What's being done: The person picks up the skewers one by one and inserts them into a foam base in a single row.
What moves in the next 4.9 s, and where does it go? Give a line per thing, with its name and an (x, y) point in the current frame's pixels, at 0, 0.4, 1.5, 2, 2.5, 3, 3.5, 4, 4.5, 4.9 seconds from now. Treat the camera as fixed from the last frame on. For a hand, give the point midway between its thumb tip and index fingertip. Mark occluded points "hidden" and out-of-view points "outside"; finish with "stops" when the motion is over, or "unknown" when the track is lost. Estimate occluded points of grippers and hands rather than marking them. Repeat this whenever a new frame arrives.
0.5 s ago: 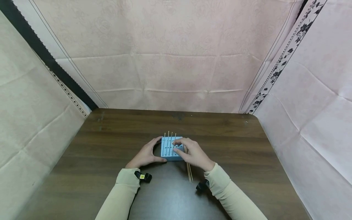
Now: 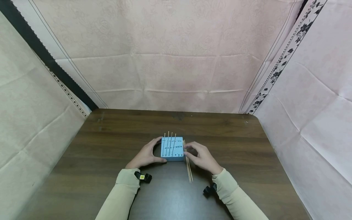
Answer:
thin wooden skewer: (189, 161) (189, 161) (200, 153) (202, 151) (203, 148) (201, 147) (197, 144) (194, 141) (194, 139) (192, 139)
right hand: (183, 151) (188, 154) (195, 151) (199, 150) (201, 147) (199, 147) (196, 145) (194, 142) (192, 141) (190, 141)

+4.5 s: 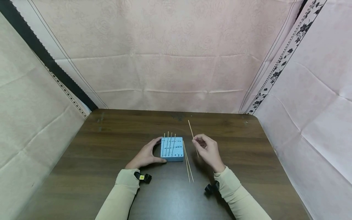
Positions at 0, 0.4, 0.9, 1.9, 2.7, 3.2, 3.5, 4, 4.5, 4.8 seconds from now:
thin wooden skewer: (194, 139) (191, 139) (188, 139) (179, 141) (177, 145) stops
right hand: (192, 141) (190, 141) (187, 141) (177, 145) (175, 150) (180, 150) (186, 157) (185, 160) (188, 160) (190, 159)

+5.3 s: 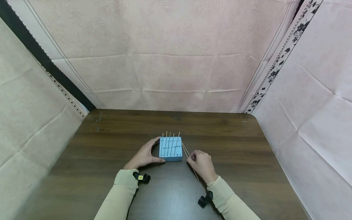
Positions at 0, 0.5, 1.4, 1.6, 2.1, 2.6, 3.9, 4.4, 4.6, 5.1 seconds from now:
thin wooden skewer: (192, 159) (195, 159) (198, 143) (197, 143) (192, 142) (188, 139) (179, 141) (178, 143) stops
right hand: (190, 158) (191, 156) (197, 145) (196, 144) (190, 144) (186, 142) (177, 144) (176, 148) stops

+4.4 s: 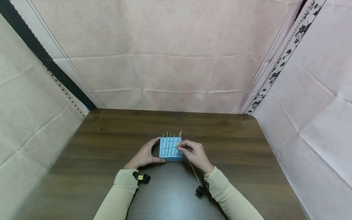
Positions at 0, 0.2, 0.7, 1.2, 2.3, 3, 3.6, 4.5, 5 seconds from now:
thin wooden skewer: (190, 162) (190, 162) (190, 162) (190, 162) (190, 161) (193, 159) (199, 153) (198, 150) (195, 145)
right hand: (177, 149) (177, 149) (177, 149) (177, 149) (184, 159) (189, 157) (197, 153) (196, 149) (193, 145)

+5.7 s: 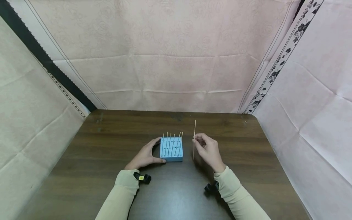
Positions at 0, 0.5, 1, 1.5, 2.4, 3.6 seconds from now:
thin wooden skewer: (194, 140) (187, 139) (185, 140) (186, 140) (186, 140) (183, 143)
right hand: (192, 140) (185, 140) (183, 142) (183, 142) (184, 142) (181, 146)

